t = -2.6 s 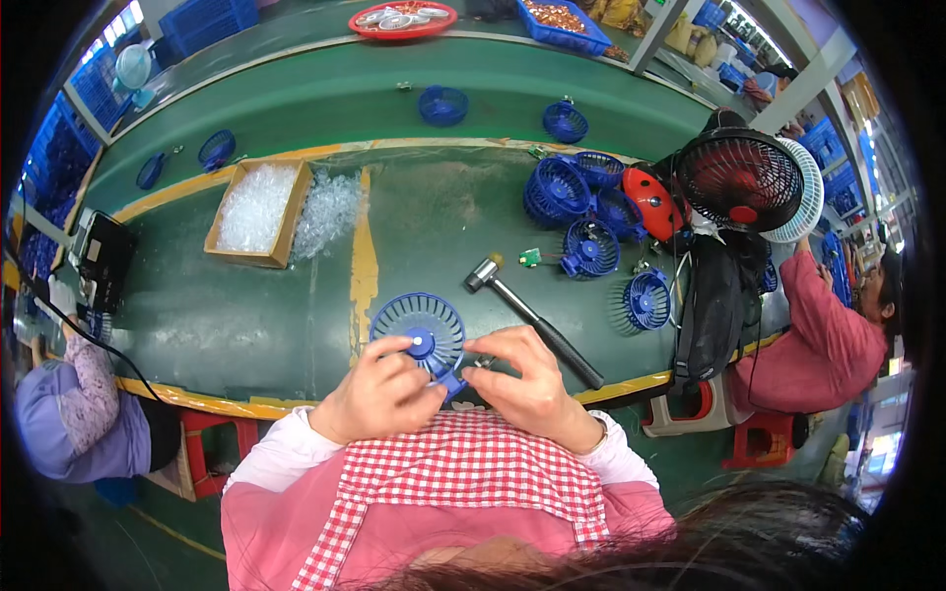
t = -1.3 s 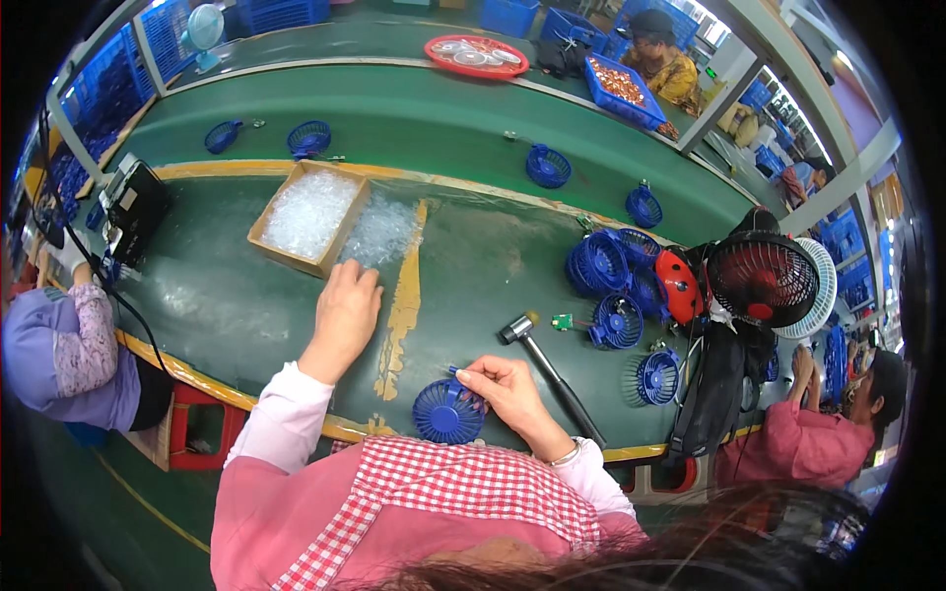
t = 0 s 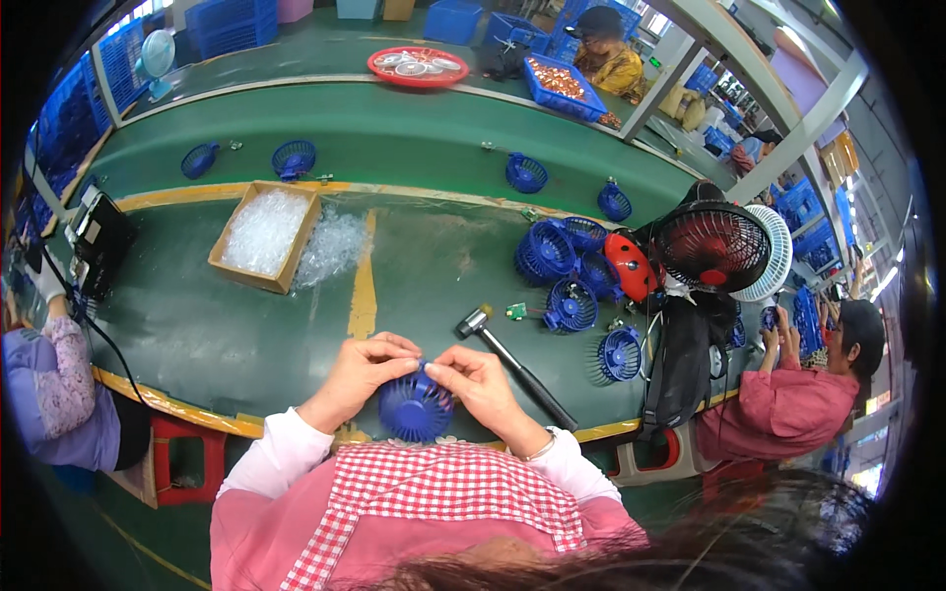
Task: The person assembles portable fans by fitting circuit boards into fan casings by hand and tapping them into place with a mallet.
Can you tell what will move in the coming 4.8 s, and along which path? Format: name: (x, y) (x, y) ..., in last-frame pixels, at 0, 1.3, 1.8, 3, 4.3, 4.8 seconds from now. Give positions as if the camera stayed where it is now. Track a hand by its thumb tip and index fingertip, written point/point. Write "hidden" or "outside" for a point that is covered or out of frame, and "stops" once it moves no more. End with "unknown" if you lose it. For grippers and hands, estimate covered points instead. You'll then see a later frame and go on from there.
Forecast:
blue fan casing with circuit board: (415, 405) (555, 175) stops
blue fan casing with circuit board: (525, 173) (500, 199) (421, 329) (420, 324) (412, 340) (398, 401)
left hand: (409, 365)/(416, 358) (357, 318)/(351, 292) (404, 376)/(387, 327) (394, 364)/(399, 372) (403, 361)/(403, 377) (417, 383)/(392, 354)
right hand: (428, 369)/(428, 376) (510, 221)/(514, 206) (460, 361)/(444, 351) (419, 332)/(413, 330) (418, 385)/(413, 376) (418, 360)/(427, 373)

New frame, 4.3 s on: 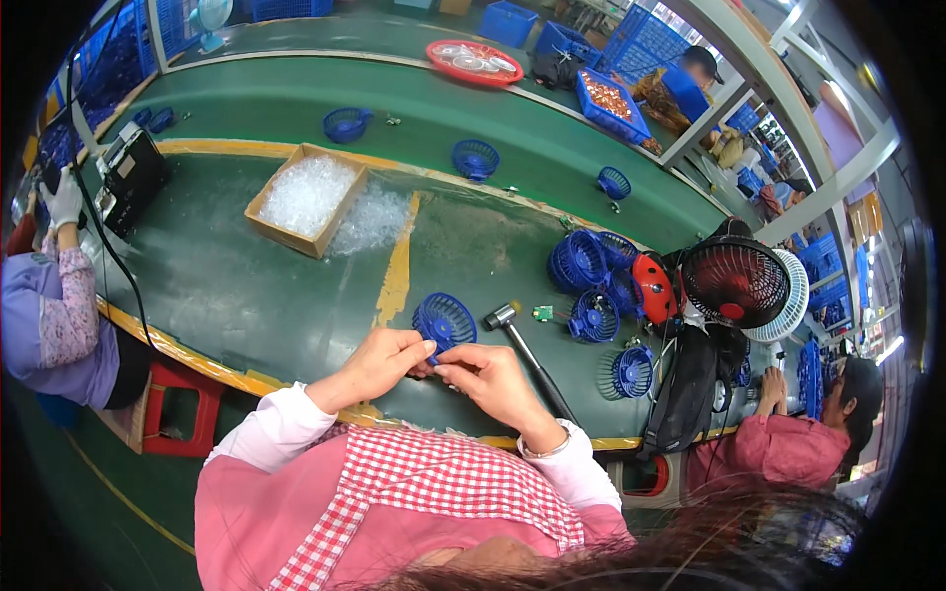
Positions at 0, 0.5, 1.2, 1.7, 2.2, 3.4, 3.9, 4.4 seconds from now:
blue fan casing with circuit board: (443, 324) (418, 384) (425, 374) (422, 381) (426, 392) stops
black-handled mallet: (532, 363) (532, 363) (509, 372) (498, 385) (532, 357) stops
left hand: (427, 344)/(424, 360) (440, 367)/(418, 336) (441, 373)/(431, 338) (442, 379)/(430, 350) (438, 361)/(440, 356) (344, 261)/(345, 258) (363, 287)/(366, 281) (357, 300)/(366, 287)
right hand: (439, 370)/(436, 360) (441, 346)/(447, 360) (486, 360)/(492, 338) (480, 375)/(474, 353) (465, 375)/(472, 365) (446, 365)/(447, 367) stops

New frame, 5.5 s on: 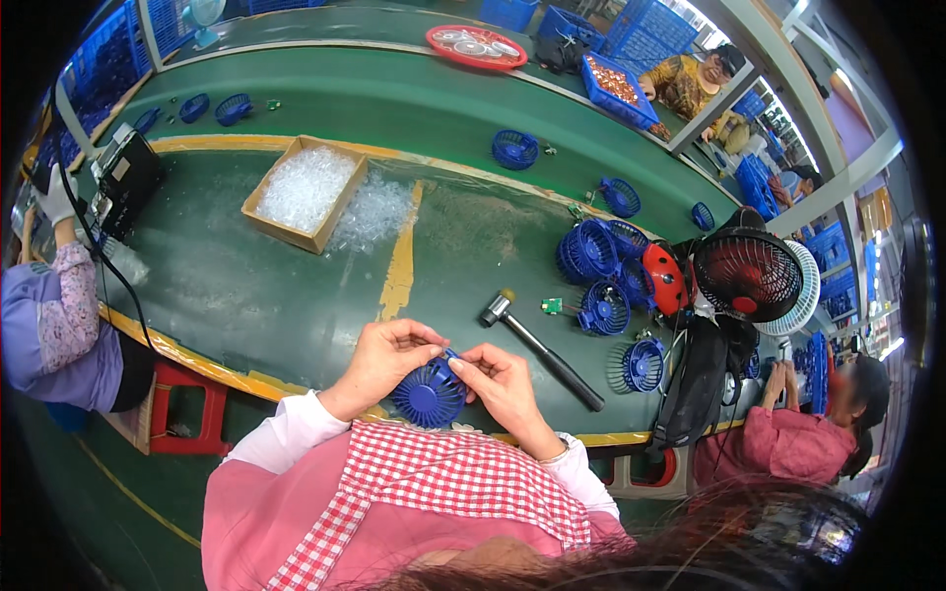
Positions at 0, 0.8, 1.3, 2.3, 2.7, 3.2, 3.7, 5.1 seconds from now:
blue fan casing with circuit board: (429, 393) (431, 397) (424, 396) (438, 392) (483, 330) (574, 127) (628, 180) (628, 180)
blue fan casing with circuit board: (514, 149) (514, 149) (514, 149) (514, 149) (514, 149) (514, 149) (514, 149) (472, 342)
left hand: (434, 350)/(439, 341) (436, 358)/(444, 348) (435, 349)/(439, 340) (435, 360)/(440, 353) (372, 269)/(380, 261) (353, 273)/(363, 262) (353, 271)/(366, 258) (401, 333)/(415, 316)
right hand: (452, 364)/(451, 365) (450, 369)/(452, 374) (454, 366)/(453, 370) (443, 366)/(443, 368) (472, 328)/(477, 327) (561, 167)/(566, 155) (612, 198)/(616, 191) (447, 371)/(446, 339)

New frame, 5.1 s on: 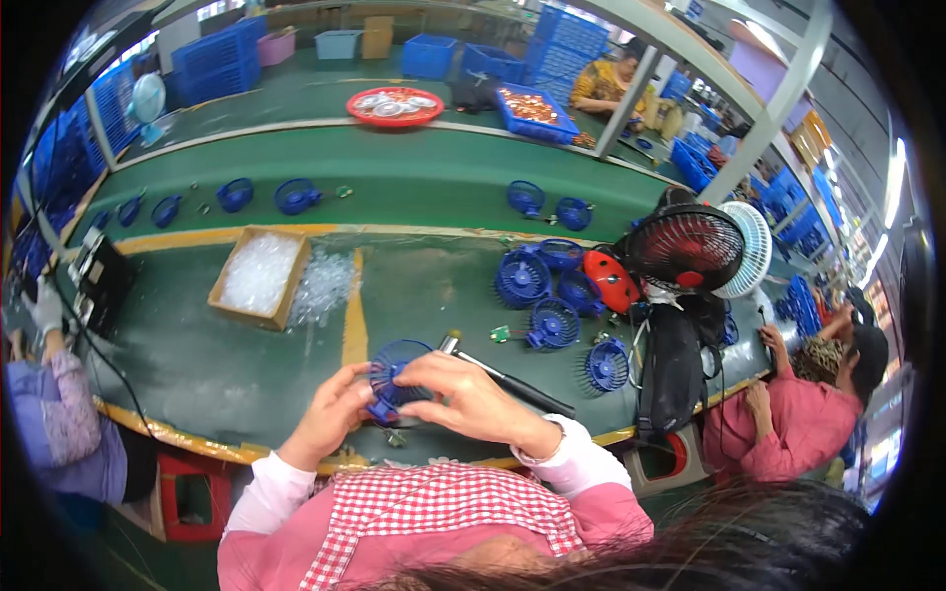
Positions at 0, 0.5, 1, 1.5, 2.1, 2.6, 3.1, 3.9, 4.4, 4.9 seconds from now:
blue fan casing with circuit board: (401, 375) (410, 353) (409, 354) (413, 353) (414, 352) (412, 376) (406, 422) (396, 417) (397, 424) (397, 432)
left hand: (364, 386)/(376, 369) (395, 394)/(390, 375) (391, 398)/(381, 399) (397, 398)/(408, 400) (379, 381)/(387, 392) (379, 397)/(387, 419) (416, 423)/(397, 391) (412, 418)/(398, 386) (406, 408)/(405, 393) (398, 402)/(401, 395)
right hand: (408, 411)/(401, 381) (423, 390)/(412, 371) (412, 363)/(406, 363) (410, 368)/(408, 365) (404, 391)/(400, 383) (409, 420)/(400, 407) (421, 394)/(425, 385) (483, 381)/(483, 353) (434, 411)/(434, 392) (430, 413)/(435, 405)

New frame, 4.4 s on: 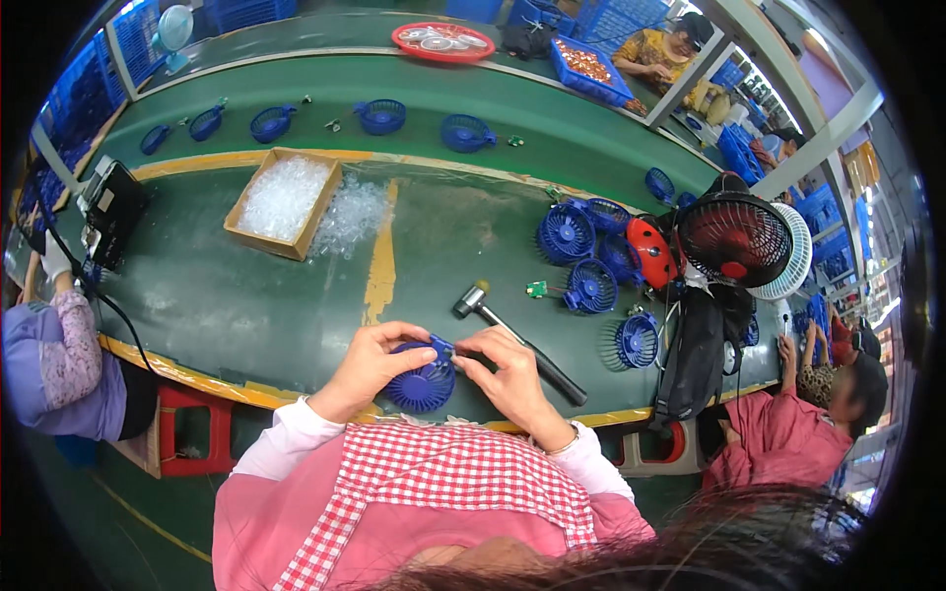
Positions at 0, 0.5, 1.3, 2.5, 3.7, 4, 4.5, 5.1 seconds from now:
blue fan casing with circuit board: (420, 377) (419, 386) (430, 374) (425, 384) (548, 129) stops
blue fan casing with circuit board: (381, 115) (381, 115) (381, 115) (381, 115) (470, 135) (376, 271) (427, 304) (435, 301)
left hand: (429, 358)/(429, 341) (421, 351)/(424, 344) (389, 308)/(398, 307) (424, 349)/(428, 347) (405, 312)/(412, 320) (316, 255)/(339, 258) (402, 345)/(401, 312) (414, 351)/(402, 351)
right hand: (457, 364)/(460, 344) (453, 366)/(460, 358) (448, 345)/(447, 346) (437, 360)/(437, 361) (480, 162)/(483, 157) (428, 338)/(424, 322) (433, 344)/(422, 320) (429, 308)/(424, 308)

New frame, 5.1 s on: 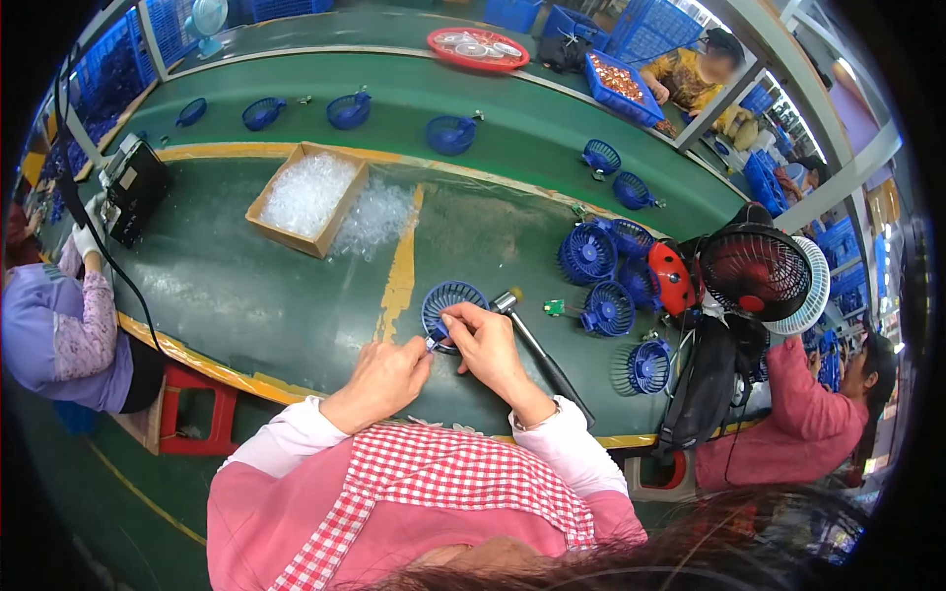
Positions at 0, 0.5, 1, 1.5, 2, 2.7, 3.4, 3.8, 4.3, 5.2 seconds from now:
blue fan casing with circuit board: (452, 313) (453, 314) (455, 315) (456, 317) (445, 294) (445, 314) (442, 374) (443, 378) (441, 384) (427, 371)
black-handled mallet: (541, 358) (541, 358) (541, 358) (541, 358) (541, 358) (541, 358) (541, 358) (541, 358) (541, 358) (515, 365)
left hand: (426, 359)/(415, 358) (423, 357)/(415, 369) (427, 360)/(437, 363) (434, 353)/(444, 363) (429, 334)/(444, 343) (431, 340)/(431, 361) (457, 393)/(449, 345) (456, 408)/(457, 353) (448, 415)/(458, 365) (448, 378)/(440, 341)
right hand: (445, 317)/(440, 317) (445, 321)/(440, 318) (447, 321)/(442, 319) (447, 358)/(437, 341) (436, 359)/(448, 338) (453, 366)/(449, 353) (463, 354)/(466, 361) (465, 359)/(472, 371) (462, 379)/(466, 392) (498, 366)/(507, 352)

